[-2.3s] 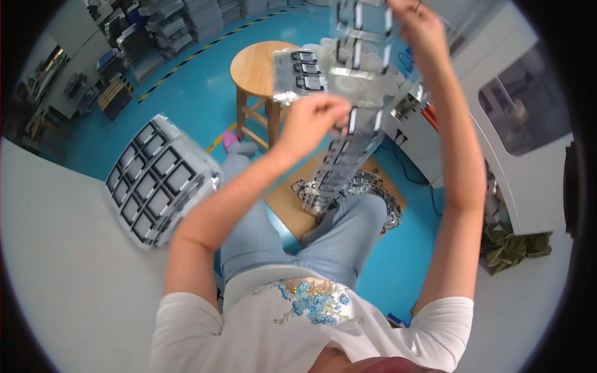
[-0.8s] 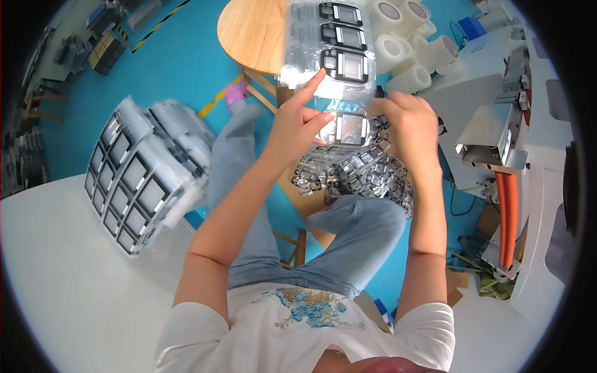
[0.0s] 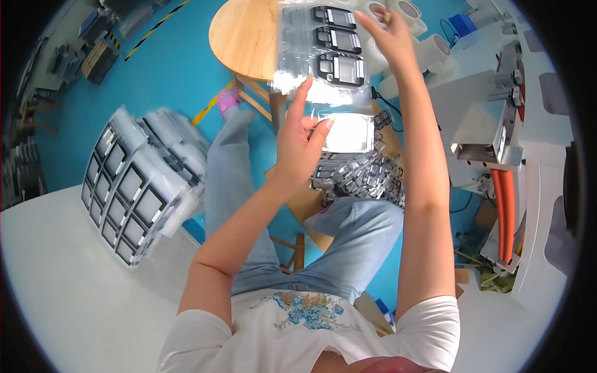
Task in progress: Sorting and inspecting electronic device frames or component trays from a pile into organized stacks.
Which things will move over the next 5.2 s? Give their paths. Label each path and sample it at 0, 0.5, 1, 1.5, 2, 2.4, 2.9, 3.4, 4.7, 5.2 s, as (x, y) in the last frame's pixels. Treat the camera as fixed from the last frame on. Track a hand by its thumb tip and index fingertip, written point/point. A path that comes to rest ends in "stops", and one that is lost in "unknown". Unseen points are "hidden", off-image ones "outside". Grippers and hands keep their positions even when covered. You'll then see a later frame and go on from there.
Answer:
long clear film strip with black frames: (345, 131) (346, 132) (351, 141) (354, 124) (345, 128) (338, 127) (381, 117) (347, 126) (518, 245) (507, 285)
small thin cutting blade: (372, 107) (348, 99) (352, 98) (355, 97) (358, 95) (403, 93) (470, 98) (381, 49) hidden hidden
left hand: (330, 124)/(305, 82) (335, 120)/(318, 75) (333, 132)/(318, 88) (341, 124)/(318, 82) (331, 121)/(316, 75) (330, 124)/(312, 74) (340, 162)/(339, 127) (333, 115)/(319, 71) (419, 227)/(426, 214) unknown
right hand: (364, 12)/(374, 9) (358, 105)/(353, 96) (382, 153)/(388, 133) (379, 7)/(383, 18) (372, 104)/(369, 95) (364, 112)/(356, 101) (430, 82)/(429, 83) (386, 60)/(380, 51) unknown

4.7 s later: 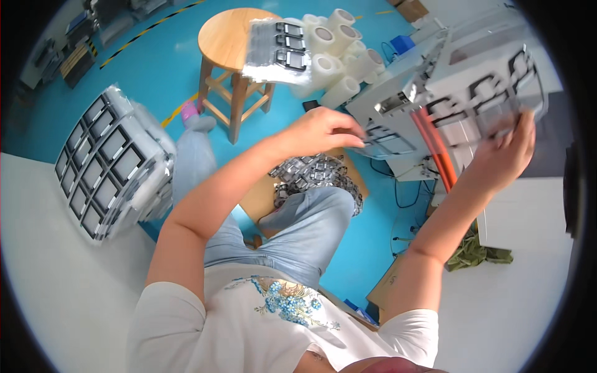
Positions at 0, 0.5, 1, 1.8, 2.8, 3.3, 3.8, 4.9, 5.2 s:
long clear film strip with black frames: (434, 117) (437, 133) (440, 155) (309, 99) (273, 95) (267, 99) (263, 99) (273, 95) (272, 98)
small thin cutting blade: hidden hidden hidden hidden hidden (291, 71) hidden (311, 40) (275, 71)
stack of clear three-frame film sheets: (278, 50) (278, 50) (278, 50) (278, 50) (267, 43) stops

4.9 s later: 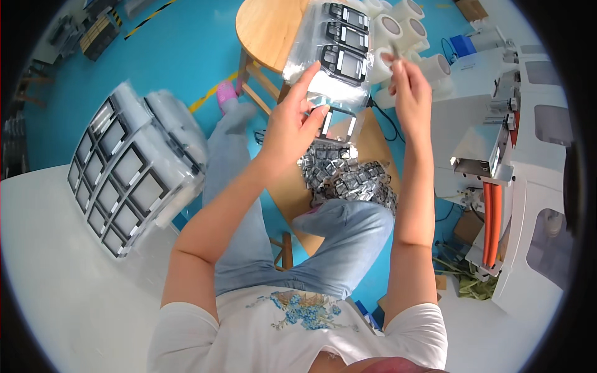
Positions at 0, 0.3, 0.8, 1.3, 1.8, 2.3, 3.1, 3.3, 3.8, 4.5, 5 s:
long clear film strip with black frames: (336, 123) (333, 126) (336, 137) (341, 115) (330, 125) (337, 131) (338, 124) (333, 123) (339, 134) (499, 274) (441, 191)
small thin cutting blade: (394, 52) (343, 93) (343, 93) (343, 94) (342, 94) (361, 76) (388, 52) (342, 90) (390, 121) hidden hidden
left hand: (326, 111)/(314, 69) (327, 111)/(318, 68) (324, 122)/(315, 73) (326, 115)/(312, 80) (322, 110)/(314, 67) (327, 117)/(317, 69) (326, 106)/(319, 68) (324, 109)/(315, 67) (329, 119)/(323, 76) (458, 250)/(451, 236) (399, 218)/(408, 138)
right hand: (389, 63)/(385, 60) (353, 100)/(351, 91) (372, 145)/(377, 130) (390, 15)/(389, 18) (357, 103)/(353, 92) (383, 131)/(389, 119) (385, 63)/(382, 56) (354, 97)/(352, 88) (394, 136)/(397, 126) unknown

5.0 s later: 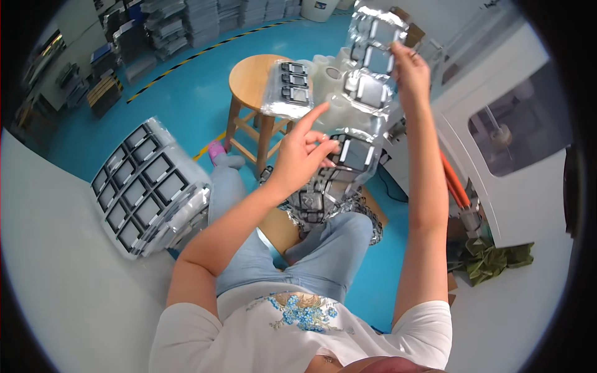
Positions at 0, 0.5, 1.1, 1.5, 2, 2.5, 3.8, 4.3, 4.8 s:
long clear film strip with black frames: (359, 131) (300, 135) (296, 140) (302, 145) (321, 174) (296, 186) hidden (374, 144) (438, 202)
left hand: (334, 144)/(322, 105) (286, 131)/(276, 107) (286, 133)/(280, 109) (288, 138)/(281, 114) (300, 203)/(297, 193) (269, 179)/(262, 177) (321, 159)/(301, 138) (395, 39)/(386, 44) (416, 167)/(400, 170)
right hand: (395, 44)/(390, 48) (313, 71)/(317, 72) (300, 121)/(294, 114) (329, 137)/(334, 130) (336, 144)/(339, 145) (341, 198)/(349, 200) unknown

